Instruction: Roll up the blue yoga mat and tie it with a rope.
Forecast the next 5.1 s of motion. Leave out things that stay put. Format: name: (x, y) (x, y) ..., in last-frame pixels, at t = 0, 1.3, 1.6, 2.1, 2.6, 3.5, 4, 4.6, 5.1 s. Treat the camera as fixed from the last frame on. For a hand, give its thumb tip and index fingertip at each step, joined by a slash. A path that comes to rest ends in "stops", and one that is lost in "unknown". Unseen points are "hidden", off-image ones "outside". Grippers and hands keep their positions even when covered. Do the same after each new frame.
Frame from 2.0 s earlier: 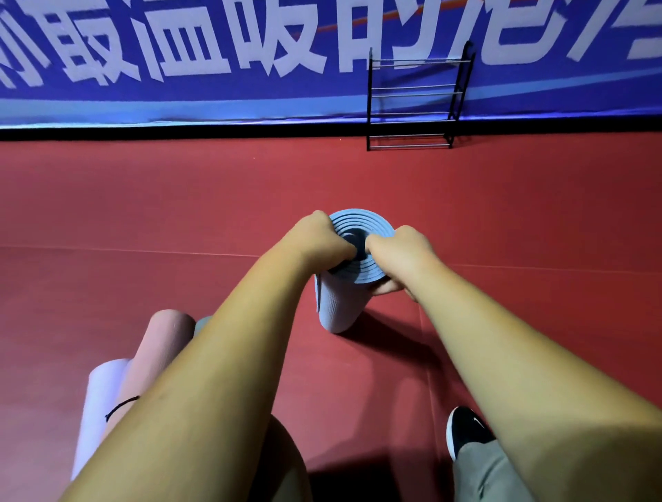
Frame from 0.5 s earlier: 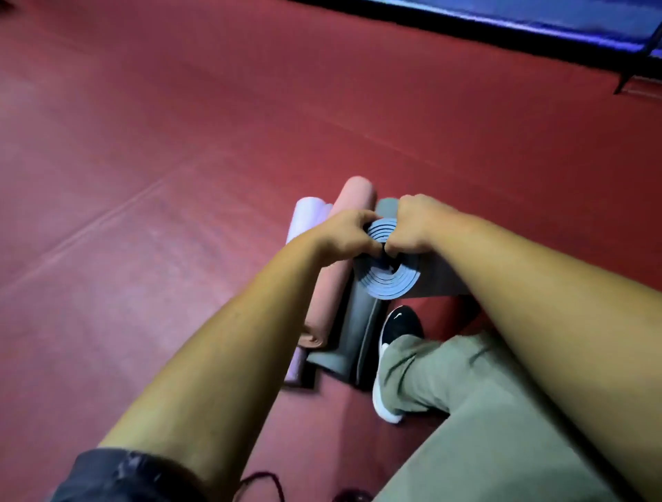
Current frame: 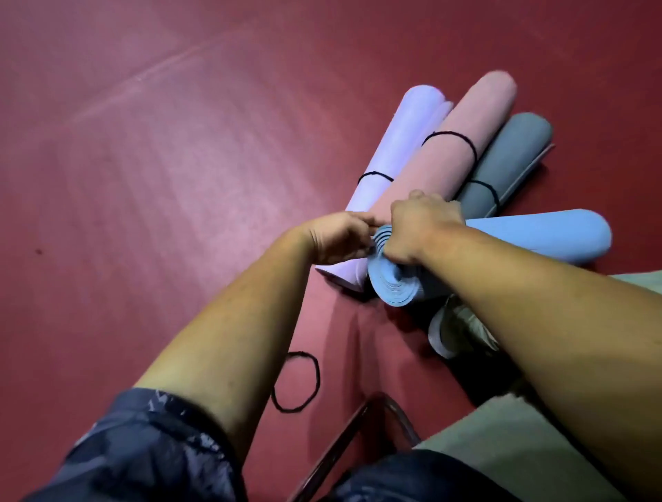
blue yoga mat: (496, 243) (461, 259) (480, 250) (602, 189) outside outside outside stops
black rope loop: (296, 382) (297, 365) (311, 313) (576, 161) outside outside outside outside outside
left hand: (368, 248)/(394, 236) (305, 348)/(302, 349) (328, 286)/(336, 282) (568, 152)/(555, 153) outside outside outside outside outside
right hand: (390, 244)/(395, 219) (366, 282)/(357, 254) (390, 260)/(380, 239) (620, 124)/(656, 112) outside outside outside outside outside

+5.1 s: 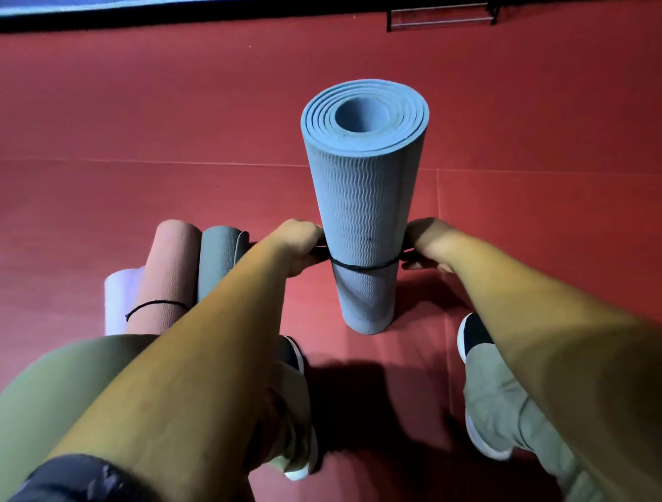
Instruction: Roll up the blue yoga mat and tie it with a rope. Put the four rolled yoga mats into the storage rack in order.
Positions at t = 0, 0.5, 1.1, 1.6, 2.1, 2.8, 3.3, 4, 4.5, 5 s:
blue yoga mat: (365, 228) (365, 236) (362, 231) (362, 232) (360, 233) (356, 157) outside outside outside outside
black rope loop: (365, 267) (365, 281) (365, 285) (368, 286) (376, 282) (368, 219) outside outside outside outside
left hand: (324, 245)/(336, 241) (323, 286)/(346, 247) (320, 283)/(343, 252) (347, 294)/(347, 248) (366, 290)/(350, 238) (361, 114)/(324, 72) unknown
right hand: (403, 246)/(391, 248) (404, 276)/(383, 242) (401, 266)/(382, 253) (399, 278)/(384, 250) (391, 278)/(383, 228) (382, 235)/(434, 143) (502, 168)/outside (464, 37)/outside outside outside

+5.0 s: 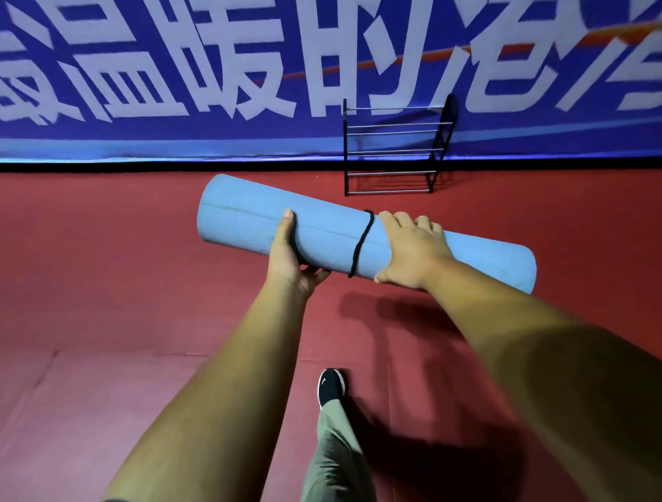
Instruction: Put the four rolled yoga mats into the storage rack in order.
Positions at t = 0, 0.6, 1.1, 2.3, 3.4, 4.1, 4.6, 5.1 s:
blue yoga mat: (360, 241) (332, 128) (332, 122) (301, 185) (302, 175) (317, 177) (342, 175) (343, 175)
black rope loop: (360, 243) (332, 129) (332, 123) (293, 181) (301, 174) (312, 175) (337, 174) (337, 175)
left hand: (299, 213)/(309, 229) (298, 110)/(302, 128) (324, 110)/(325, 125) (303, 179)/(298, 192) (309, 169)/(303, 181) (321, 174)/(321, 181) (344, 171)/(345, 182) (317, 169)/(322, 180)
right hand: (372, 283)/(382, 217) (340, 152)/(347, 116) (341, 137)/(343, 114) (321, 184)/(322, 180) (349, 166)/(351, 170) stops

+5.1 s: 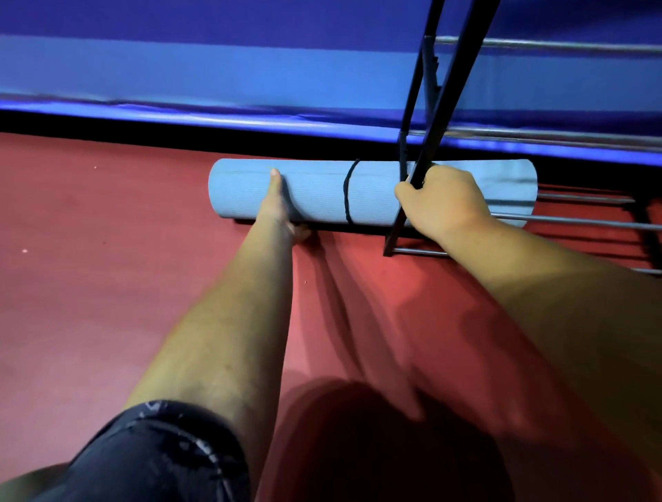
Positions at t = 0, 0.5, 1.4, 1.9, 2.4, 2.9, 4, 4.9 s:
blue yoga mat: (368, 191) (390, 190) (431, 201) (511, 207) (543, 204) (540, 203) (540, 209) (634, 216)
black rope loop: (348, 190) (389, 192) (458, 193) (504, 194) (537, 200) (533, 200) (534, 206) (561, 195)
left hand: (284, 166)/(302, 201) (330, 175)/(323, 188) (299, 166)/(292, 195) (364, 173)/(359, 208) (389, 181)/(385, 217) (387, 187)/(374, 200) (386, 170)/(381, 202) (623, 236)/(601, 214)
right hand: (407, 184)/(413, 197) (407, 181)/(413, 199) (408, 183)/(410, 196) (407, 182)/(411, 197) (405, 180)/(411, 191) (413, 211)/(411, 199) (433, 209)/(430, 200) (660, 255)/(632, 262)

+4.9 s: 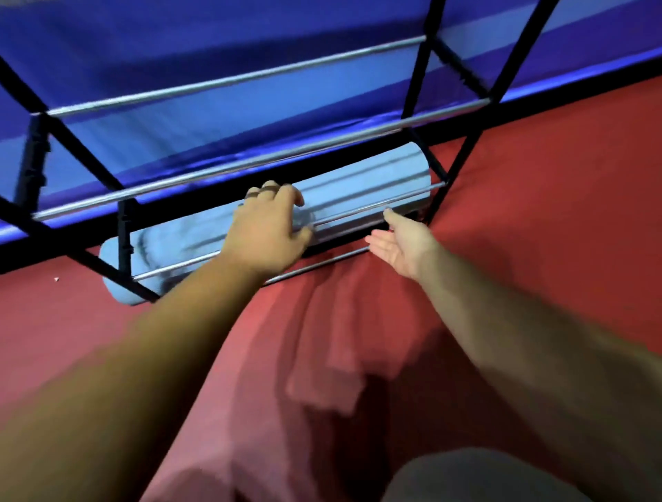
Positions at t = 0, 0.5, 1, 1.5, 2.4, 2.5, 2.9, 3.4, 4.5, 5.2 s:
blue yoga mat: (284, 215) (282, 219) (301, 211) (292, 207) (299, 208) (297, 208) (294, 211) (276, 212) stops
black rope loop: (273, 204) (270, 196) (293, 208) (286, 209) (290, 207) (290, 206) (288, 210) (296, 211) stops
left hand: (312, 226)/(299, 210) (296, 242)/(301, 199) (278, 232)/(290, 194) (271, 231)/(281, 189) (185, 302)/(174, 301) (173, 308)/(152, 310) (168, 305)/(162, 309) (165, 333)/(161, 331) unknown
right hand: (381, 215)/(378, 226) (372, 182)/(371, 205) (396, 180)/(392, 195) (389, 168)/(381, 184) (291, 200)/(295, 224) (291, 201)/(293, 222) (286, 204)/(301, 226) (260, 269)/(270, 276) unknown

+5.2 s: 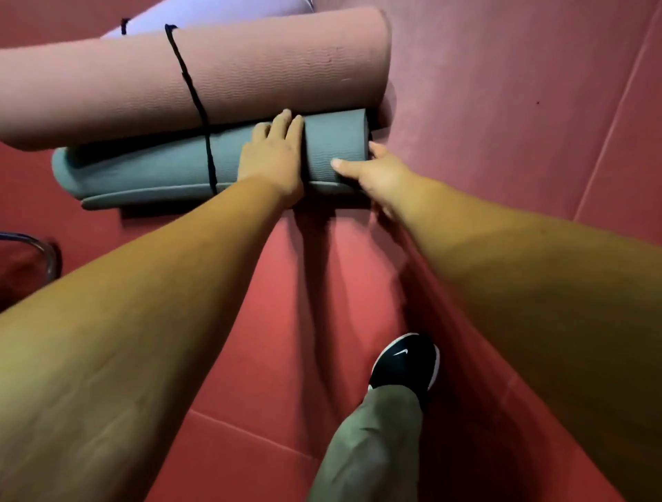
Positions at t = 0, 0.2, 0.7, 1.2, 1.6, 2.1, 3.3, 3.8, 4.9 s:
gray-green yoga mat: (217, 164) (230, 168) outside hidden hidden hidden hidden hidden hidden
left hand: (296, 187)/(295, 118) (301, 211)/(302, 134) (533, 328)/(540, 231) outside unknown
right hand: (325, 164)/(349, 159) (336, 162)/(351, 163) (637, 283)/(635, 280) outside unknown

